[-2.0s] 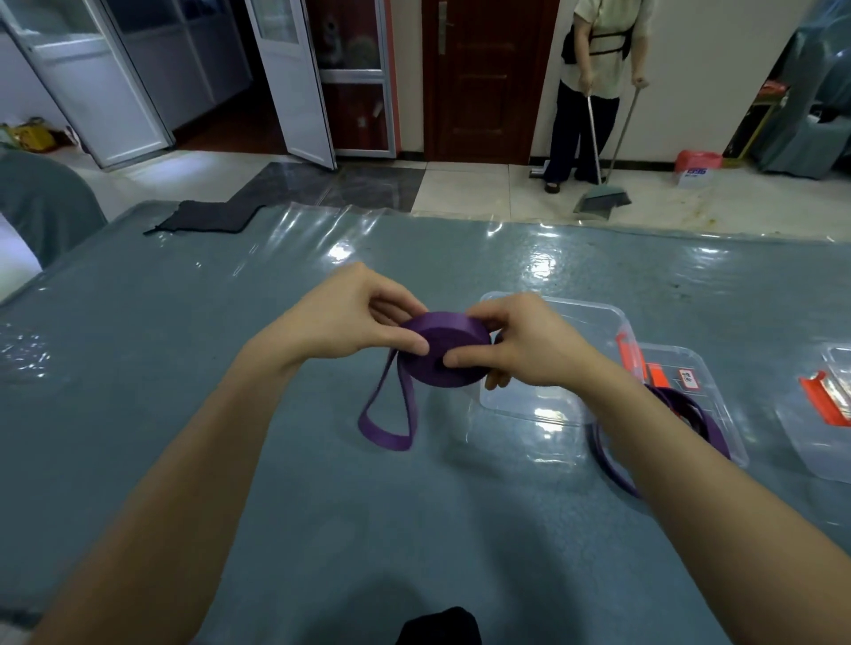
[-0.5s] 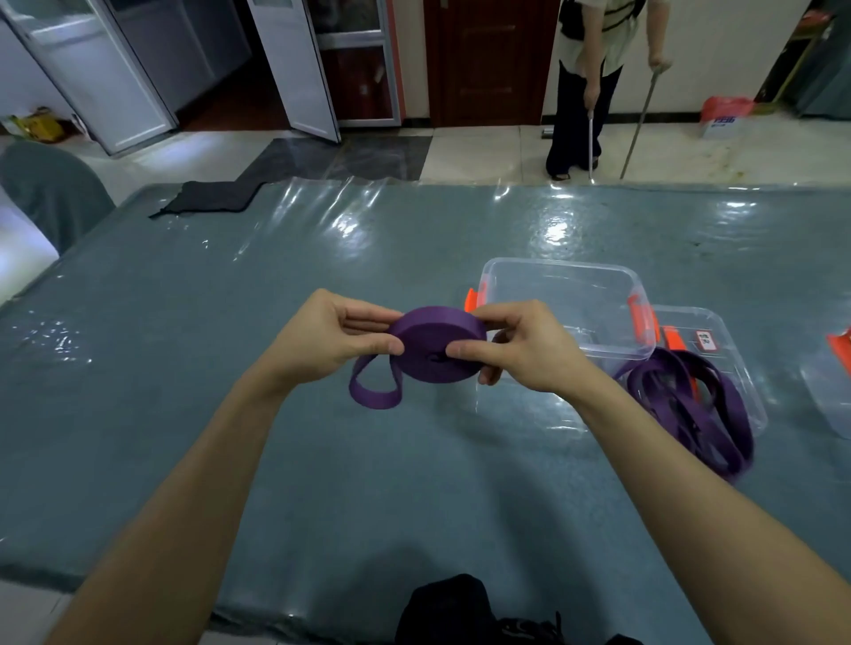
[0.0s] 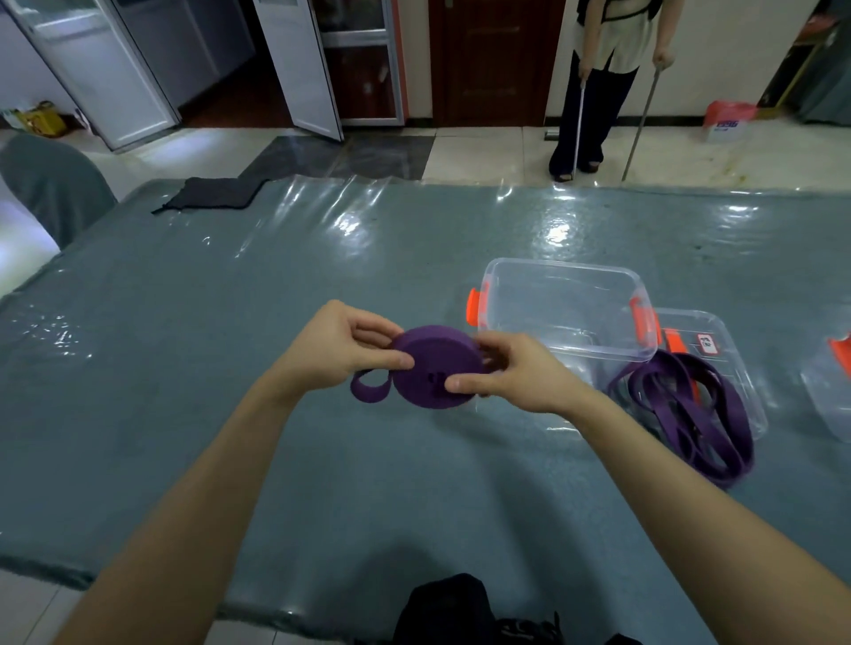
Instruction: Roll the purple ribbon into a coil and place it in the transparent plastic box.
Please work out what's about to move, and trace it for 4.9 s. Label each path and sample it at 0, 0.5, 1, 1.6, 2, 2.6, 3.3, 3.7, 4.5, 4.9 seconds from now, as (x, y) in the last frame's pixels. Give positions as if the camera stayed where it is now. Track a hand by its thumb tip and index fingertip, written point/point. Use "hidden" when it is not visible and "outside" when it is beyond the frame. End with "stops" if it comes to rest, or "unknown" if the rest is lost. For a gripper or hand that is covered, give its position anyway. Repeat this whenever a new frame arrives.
purple ribbon: (436, 367) (428, 385) (437, 338) (499, 325) (555, 287) (540, 343) (539, 342) (549, 340) stops
purple ribbon: (689, 412) (689, 412) (689, 412) (689, 412) (689, 412) (689, 412) (689, 412) (689, 412) (669, 403) (701, 402)
left hand: (409, 364)/(405, 341) (418, 370)/(424, 352) (396, 313)/(409, 294) (478, 314)/(474, 289) (547, 277)/(541, 261) (523, 340)/(530, 339) (523, 332)/(511, 330) (572, 367)/(549, 357) (544, 359)/(533, 356) (548, 366)/(546, 334)
right hand: (449, 380)/(453, 355) (425, 390)/(443, 377) (452, 334)/(450, 320) (484, 382)/(522, 296) (548, 319)/(577, 279) (545, 363)/(566, 333) (543, 371)/(567, 332) (629, 313)/(607, 306) (667, 448)/(714, 433) (720, 427)/(732, 430)

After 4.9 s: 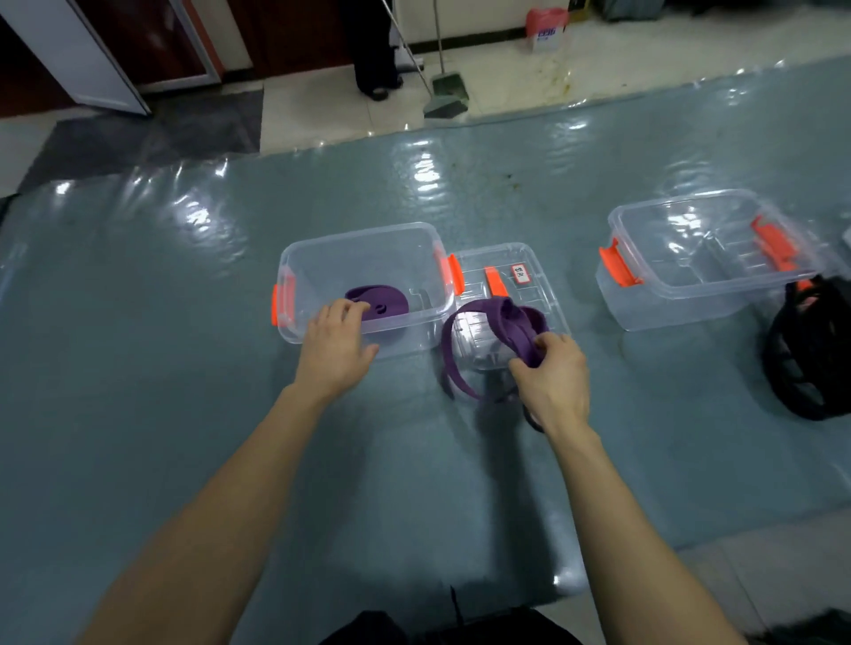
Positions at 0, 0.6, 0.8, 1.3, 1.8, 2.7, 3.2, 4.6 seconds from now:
purple ribbon: (503, 340) (326, 492) (324, 503) (298, 483) (303, 441) (295, 448) (274, 441) (305, 412)
left hand: (370, 345)/(361, 312) (300, 472)/(319, 469) (267, 527)/(281, 504) (156, 455)/(146, 475) (123, 490)/(124, 463) (173, 524)/(182, 528) (156, 467)/(162, 479) (253, 476)/(245, 458)
right hand: (518, 361)/(527, 361) (302, 548)/(346, 498) (362, 515)/(369, 500) (399, 425)/(398, 416) (435, 395)/(440, 374) (350, 472)/(360, 442) (376, 429)/(372, 428) (422, 344)/(427, 357)

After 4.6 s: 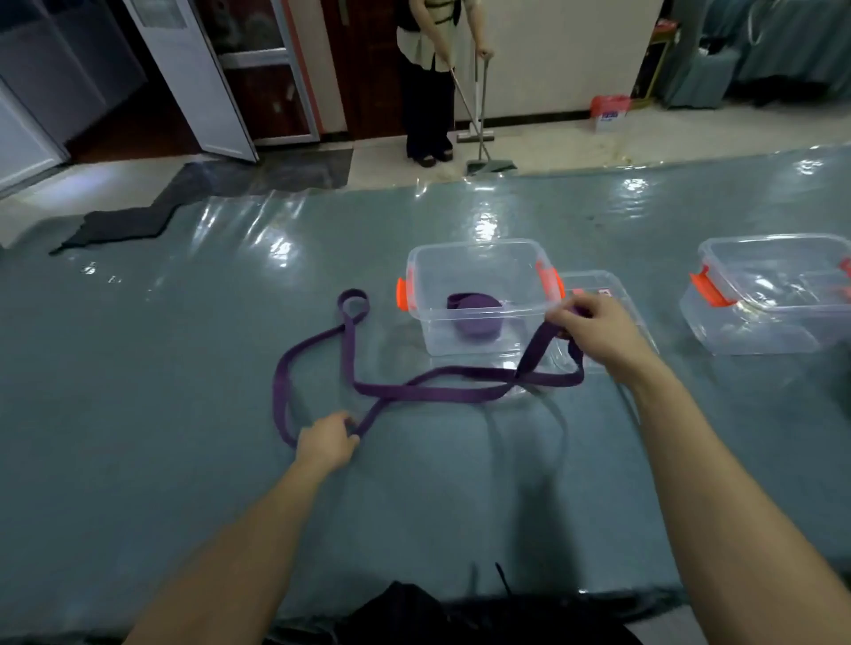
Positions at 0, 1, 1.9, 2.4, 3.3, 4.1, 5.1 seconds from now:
purple ribbon: (419, 382) (409, 328) (402, 331) (408, 319) (422, 355) (421, 359) (429, 333)
left hand: (357, 441)/(349, 427) (466, 328)/(452, 312) (432, 341)/(421, 325) (405, 319)/(398, 318) (429, 358)/(428, 336) (423, 359)/(434, 340) (436, 335)/(435, 315)
right hand: (549, 316)/(552, 327) (511, 202)/(497, 207) (516, 266)/(517, 291) (496, 289)/(497, 286) (462, 343)/(455, 337) (454, 365)/(459, 367) (449, 346)/(458, 341)

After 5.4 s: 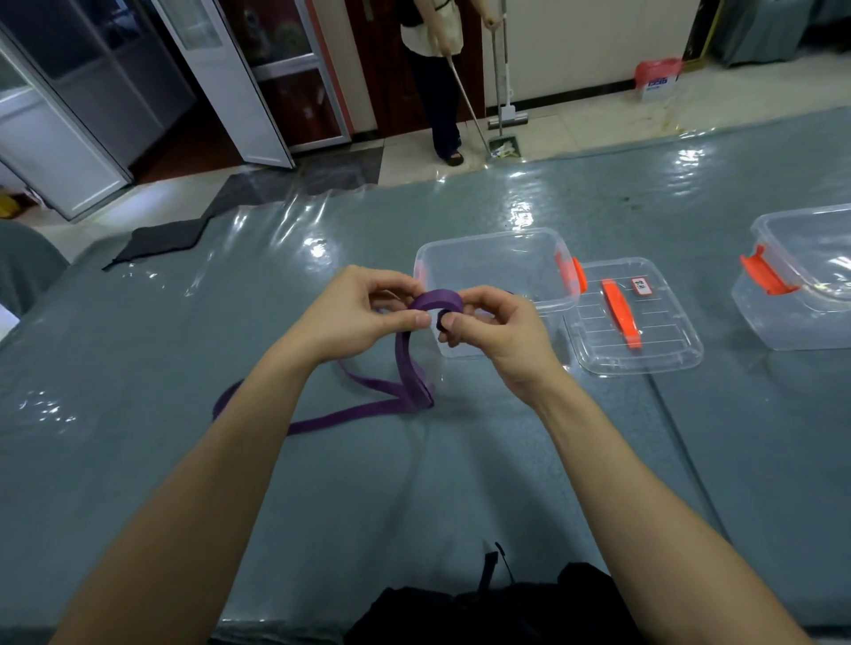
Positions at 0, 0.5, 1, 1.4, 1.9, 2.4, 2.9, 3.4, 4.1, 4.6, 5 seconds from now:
purple ribbon: (432, 313) (439, 293) (438, 294) (428, 333) (439, 314) (433, 318) (437, 323) (440, 328) (437, 295) (428, 333) (452, 312)
left hand: (426, 322)/(427, 304) (437, 305)/(432, 289) (430, 312)/(426, 289) (424, 345)/(428, 326) (434, 327)/(431, 294) (428, 334)/(428, 307) (435, 333)/(439, 306) (433, 344)/(436, 319) (423, 319)/(423, 290) (415, 349)/(427, 327) (423, 343)/(429, 314)
right hand: (442, 324)/(447, 311) (444, 301)/(437, 290) (443, 306)/(433, 287) (433, 358)/(442, 338) (443, 333)/(445, 313) (433, 346)/(442, 316) (441, 341)/(448, 322) (446, 348)/(448, 302) (443, 311)/(445, 289) (427, 352)/(433, 332) (462, 329)/(468, 306)

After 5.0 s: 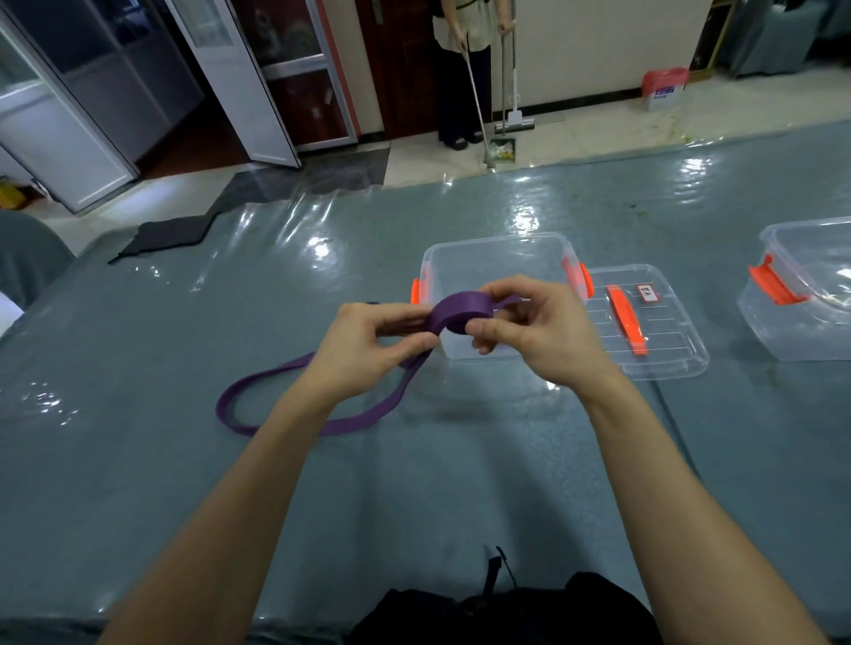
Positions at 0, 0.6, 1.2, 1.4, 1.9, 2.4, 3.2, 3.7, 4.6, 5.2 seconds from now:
purple ribbon: (461, 313) (452, 309) (434, 345) (443, 321) (453, 298) (451, 338) (460, 297) (451, 312) (339, 137) outside
left hand: (432, 343)/(438, 314) (439, 337)/(441, 308) (426, 356)/(435, 339) (431, 336)/(438, 309) (437, 324)/(435, 300) (443, 347)/(451, 331) (429, 319)/(428, 305) (439, 333)/(444, 311) (325, 164)/(329, 124) outside
right hand: (471, 330)/(477, 307) (461, 319)/(460, 301) (437, 370)/(440, 332) (447, 340)/(453, 321) (456, 315)/(449, 303) (447, 361)/(455, 346) (462, 310)/(464, 293) (456, 328)/(456, 312) (346, 154)/(350, 128) outside

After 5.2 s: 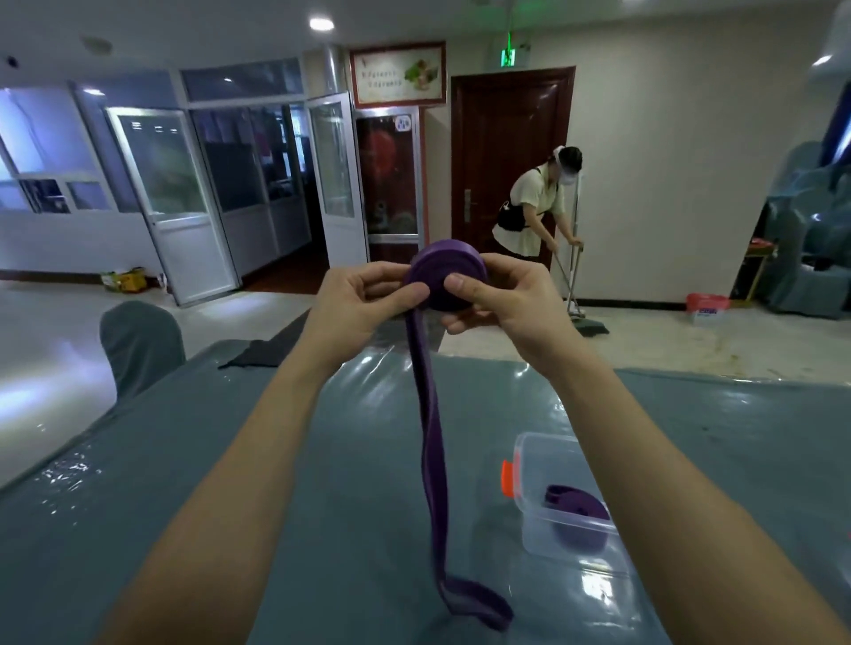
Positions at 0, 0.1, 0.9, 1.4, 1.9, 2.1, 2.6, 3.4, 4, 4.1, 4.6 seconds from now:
purple ribbon: (447, 275) (445, 299) (447, 481) (459, 507) (462, 497) (462, 497) (471, 501) (453, 500) (448, 530) (446, 533) (450, 523)
left hand: (422, 294)/(421, 275) (423, 323)/(425, 298) (431, 496)/(432, 476) (442, 519)/(447, 496) (447, 506)/(450, 480) (449, 503)/(452, 478) (456, 521)/(454, 494) (432, 513)/(437, 487) (437, 534)/(440, 511) (439, 535)/(442, 512) (434, 533)/(442, 504)
right hand: (452, 285)/(447, 269) (450, 306)/(446, 289) (472, 484)/(467, 487) (468, 510)/(476, 487) (473, 496)/(478, 486) (457, 520)/(465, 492) (462, 524)/(470, 500) (458, 515)/(462, 498) (445, 526)/(456, 502) (445, 524)/(453, 517) (452, 539)/(461, 523)

